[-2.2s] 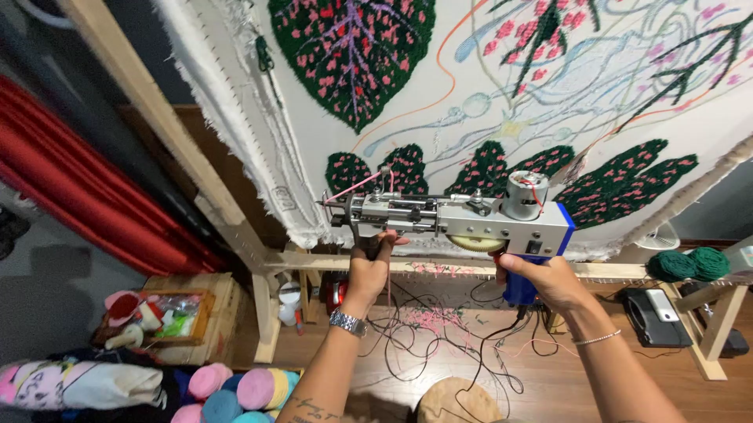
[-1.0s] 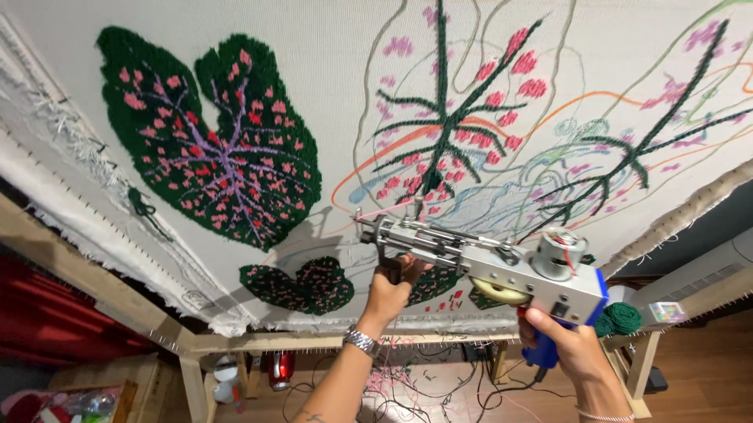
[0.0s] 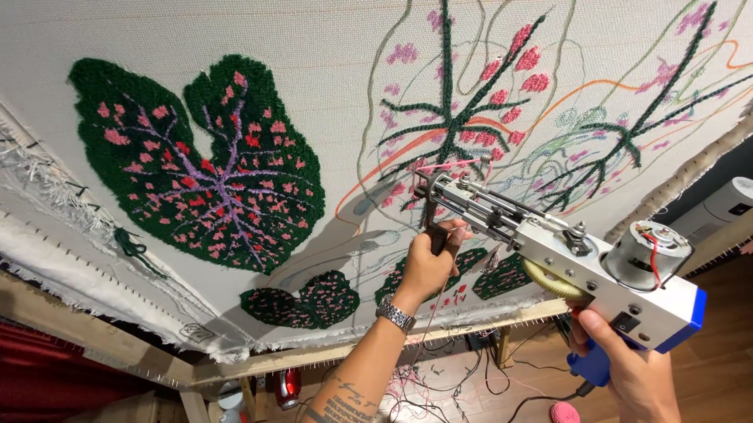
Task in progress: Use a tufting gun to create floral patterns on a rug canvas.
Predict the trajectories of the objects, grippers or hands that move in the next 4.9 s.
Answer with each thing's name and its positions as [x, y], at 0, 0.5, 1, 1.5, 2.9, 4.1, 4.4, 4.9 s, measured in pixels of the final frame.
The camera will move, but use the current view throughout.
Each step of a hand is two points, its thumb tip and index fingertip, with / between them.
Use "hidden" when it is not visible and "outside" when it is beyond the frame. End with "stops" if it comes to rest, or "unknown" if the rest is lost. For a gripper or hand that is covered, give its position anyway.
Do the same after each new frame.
silver and blue tufting gun: [562, 258] [540, 252] [517, 239] [461, 227] [536, 254] [533, 244] [527, 238] [496, 231]
left hand: [460, 230]/[465, 228] [443, 227]/[447, 225] [433, 213]/[439, 212] [416, 204]/[414, 216] [453, 226]/[453, 232] [450, 228]/[454, 229] [448, 223]/[452, 227] [434, 210]/[436, 210]
right hand: [587, 315]/[590, 316] [559, 305]/[563, 307] [532, 290]/[538, 280] [470, 295]/[484, 260] [557, 320]/[561, 315] [556, 302]/[542, 290] [548, 296]/[540, 286] [506, 287]/[509, 287]

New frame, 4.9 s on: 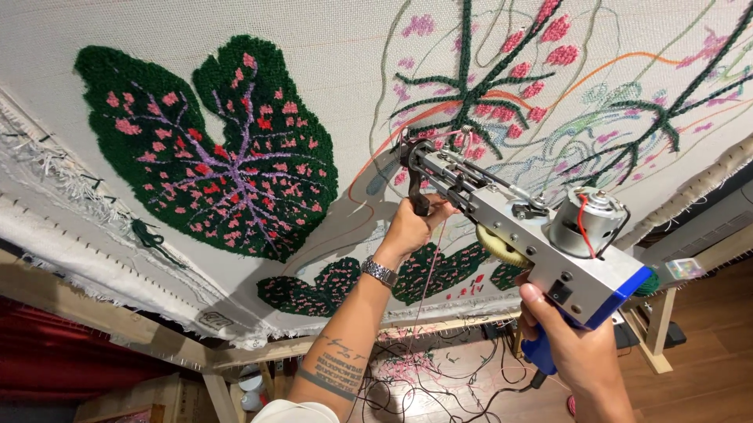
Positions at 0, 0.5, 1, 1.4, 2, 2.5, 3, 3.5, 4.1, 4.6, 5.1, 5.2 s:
silver and blue tufting gun: [518, 230] [521, 228] [552, 246] [577, 253] [556, 244] [533, 238] [518, 233] [535, 239] [573, 255] [600, 255] [582, 262] [578, 263]
left hand: [452, 207]/[454, 207] [453, 204]/[443, 201] [465, 224]/[462, 218] [472, 233]/[475, 232] [472, 237]/[472, 229] [465, 222]/[461, 222] [454, 212]/[449, 212] [463, 218]/[451, 204] [478, 224]/[483, 228] [431, 195]/[421, 184] [409, 166]/[405, 158] [409, 164]/[406, 157]
right hand: [527, 291]/[531, 290] [533, 290]/[536, 289] [576, 309]/[580, 303] [608, 328]/[603, 320] [581, 308]/[568, 293] [552, 297]/[550, 289] [529, 294]/[532, 291] [551, 299]/[552, 295] [599, 329]/[597, 322] [625, 333]/[619, 321] [610, 337]/[613, 327] [605, 336]/[603, 324]

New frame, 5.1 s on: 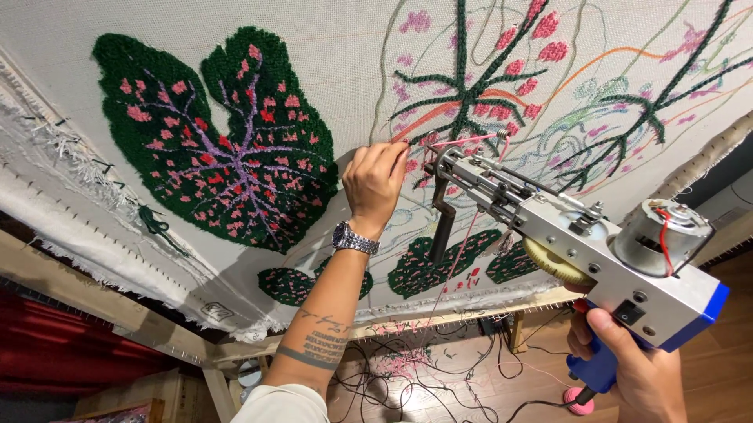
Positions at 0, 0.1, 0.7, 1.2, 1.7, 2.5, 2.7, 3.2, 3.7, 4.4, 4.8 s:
silver and blue tufting gun: [571, 244] [567, 245] [555, 243] [545, 237] [518, 221] [497, 223] [498, 220] [506, 218] [562, 248] [606, 256] [602, 255]
left hand: [407, 154]/[403, 146] [407, 152]/[404, 145] [409, 181]/[404, 184] [466, 224]/[465, 214] [453, 200]/[451, 204] [435, 194]/[435, 193] [437, 193]/[436, 193] [440, 192]/[440, 188] [479, 221]/[486, 225] [497, 220]/[503, 226] [484, 223]/[494, 224]
right hand: [596, 313]/[599, 305] [592, 313]/[591, 302] [582, 309]/[582, 299] [574, 301]/[575, 292] [532, 283]/[540, 280] [502, 281]/[508, 284] [502, 279]/[508, 279] [513, 275]/[510, 270] [584, 320]/[580, 308] [614, 331]/[607, 322] [612, 332]/[605, 320]

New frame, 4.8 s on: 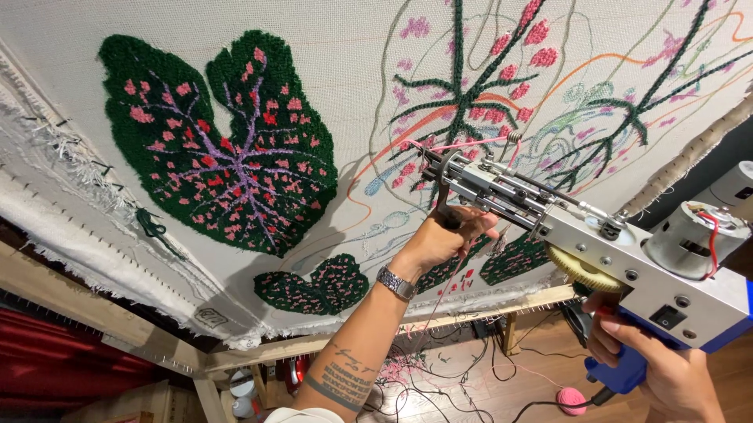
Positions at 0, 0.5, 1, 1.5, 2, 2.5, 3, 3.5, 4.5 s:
silver and blue tufting gun: [600, 250] [597, 246] [596, 244] [595, 243] [567, 234] [547, 221] [502, 207] [499, 205] [555, 226]
left hand: [487, 221]/[495, 223] [485, 218]/[490, 239] [484, 226]/[497, 225] [486, 220]/[495, 224] [471, 209]/[475, 219] [461, 199]/[467, 204] [440, 187]/[438, 188] [435, 181]/[436, 182] [470, 207]/[472, 219]
right hand: [612, 324]/[604, 313] [611, 321]/[592, 299] [611, 316]/[583, 289] [611, 315]/[591, 294] [586, 304]/[580, 294] [563, 288]/[551, 263] [517, 278]/[514, 254] [511, 276]/[508, 262] [582, 301]/[573, 285]

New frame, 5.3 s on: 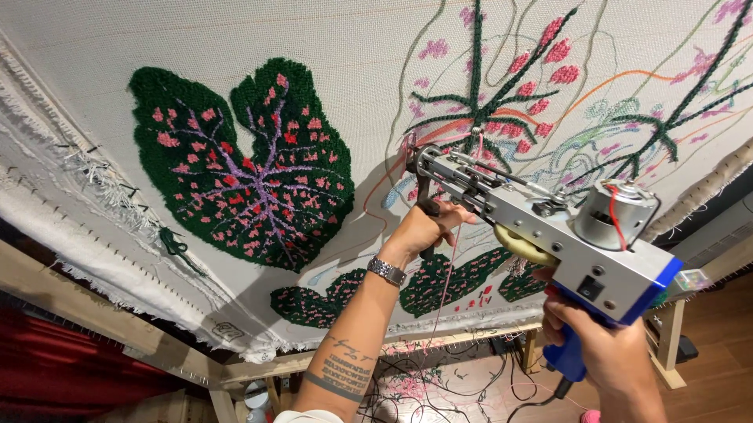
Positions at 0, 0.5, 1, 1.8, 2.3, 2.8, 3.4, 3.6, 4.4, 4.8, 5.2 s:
silver and blue tufting gun: [539, 233] [523, 223] [541, 233] [608, 240] [608, 244] [601, 248] [601, 253] [594, 251] [558, 256] [552, 244] [555, 246]
left hand: [466, 212]/[468, 221] [456, 202]/[462, 205] [466, 208]/[449, 217] [425, 173]/[408, 164] [402, 157]/[398, 157] [401, 173]/[389, 172] [402, 168]/[399, 166] [407, 185]/[403, 184] [471, 233]/[475, 236] [467, 217]/[469, 233] [469, 228]/[476, 232]
right hand: [557, 304]/[555, 292] [535, 295]/[531, 282] [556, 305]/[550, 291] [624, 330]/[604, 304] [624, 331]/[607, 301] [621, 336]/[597, 299] [620, 340]/[605, 308] [617, 340]/[602, 316] [591, 332]/[585, 317] [577, 317]/[568, 300] [584, 323]/[575, 306]

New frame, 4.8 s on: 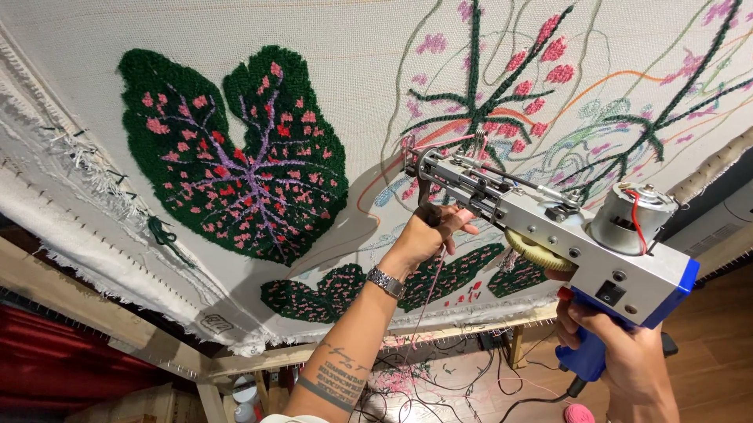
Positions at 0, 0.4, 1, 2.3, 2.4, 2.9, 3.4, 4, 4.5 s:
silver and blue tufting gun: [551, 240] [554, 242] [525, 229] [541, 235] [552, 239] [560, 244] [548, 239] [511, 223] [520, 221]
left hand: [466, 213]/[468, 229] [468, 224]/[474, 228] [457, 208]/[453, 207] [467, 214]/[457, 221] [469, 214]/[466, 224] [472, 221]/[463, 244] [466, 218]/[472, 220] [448, 200]/[443, 207] [454, 197]/[449, 194]
right hand: [576, 312]/[567, 296] [582, 318]/[573, 302] [546, 301]/[544, 282] [563, 311]/[559, 296] [576, 316]/[570, 298] [589, 328]/[577, 306] [579, 313]/[573, 291] [532, 295]/[530, 274] [537, 295]/[533, 274]

